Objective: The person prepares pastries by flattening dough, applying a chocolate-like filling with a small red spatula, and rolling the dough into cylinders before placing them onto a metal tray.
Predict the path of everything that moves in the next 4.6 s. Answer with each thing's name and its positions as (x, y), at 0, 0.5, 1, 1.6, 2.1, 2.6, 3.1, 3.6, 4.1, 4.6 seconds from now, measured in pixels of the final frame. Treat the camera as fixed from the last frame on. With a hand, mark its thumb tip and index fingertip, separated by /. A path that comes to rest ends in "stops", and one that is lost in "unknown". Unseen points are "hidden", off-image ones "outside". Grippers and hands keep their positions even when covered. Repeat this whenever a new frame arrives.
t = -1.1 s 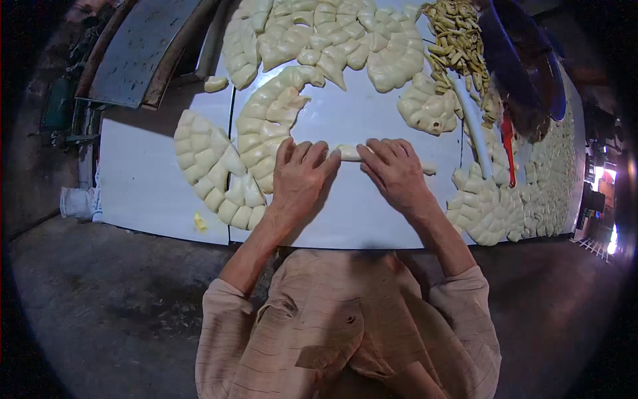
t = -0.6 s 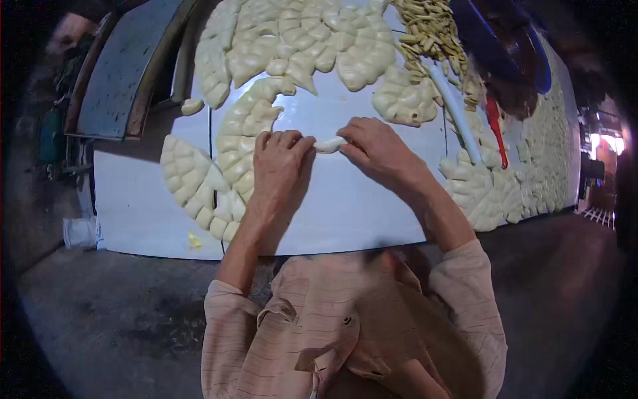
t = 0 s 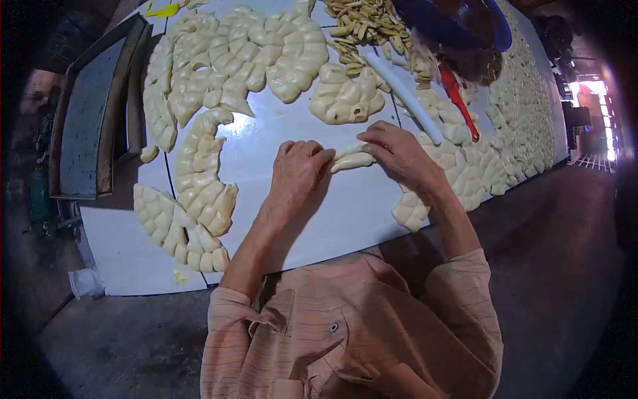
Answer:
rolled dough strip: (348, 151) (348, 150) (347, 148) (356, 150) (324, 134) (342, 138) (348, 145) (350, 154) (347, 149) (276, 146)
rolled dough strip: (354, 162) (354, 162) (354, 162) (354, 162) (354, 162) (354, 162) (354, 162) (353, 163) (350, 159) (274, 158)
left hand: (329, 165)/(330, 155) (330, 170)/(322, 150) (326, 145)/(322, 142) (346, 165)/(328, 130) (330, 133)/(313, 117) (333, 133)/(323, 134) (337, 148)/(333, 139) (331, 165)/(334, 146) (323, 162)/(329, 147) (254, 169)/(249, 150)
right hand: (369, 149)/(364, 136) (373, 160)/(369, 134) (368, 150)/(369, 138) (362, 157)/(352, 134) (330, 164)/(335, 121) (357, 133)/(356, 129) (364, 141)/(362, 135) (366, 168)/(363, 145) (367, 158)/(362, 144) (304, 142)/(297, 126)

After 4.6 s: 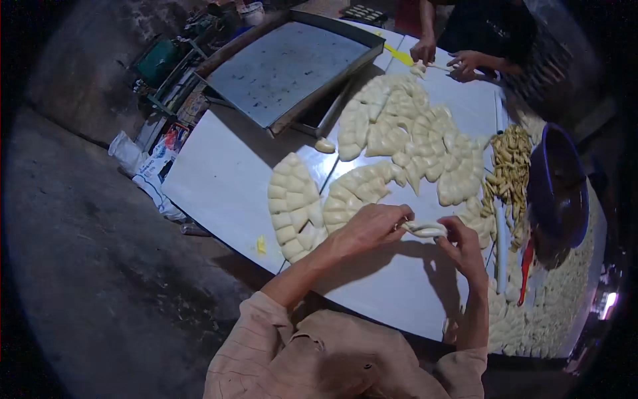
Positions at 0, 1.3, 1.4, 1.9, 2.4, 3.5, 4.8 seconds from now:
rolled dough strip: (425, 226) (294, 107) (293, 107) (281, 102) stops
rolled dough strip: (425, 233) (296, 111) (296, 111) (284, 106) stops
left hand: (404, 229)/(408, 214) (284, 112)/(280, 109) (281, 115)/(279, 112) (256, 99)/(251, 86) (212, 202)/(207, 189) (304, 224)/(306, 205) (387, 181)/(388, 167)
right hand: (439, 237)/(440, 224) (312, 97)/(304, 92) (312, 100)/(304, 97) (307, 101)/(304, 87) (265, 270)/(269, 237) (381, 280)/(415, 262) (401, 182)/(402, 175)

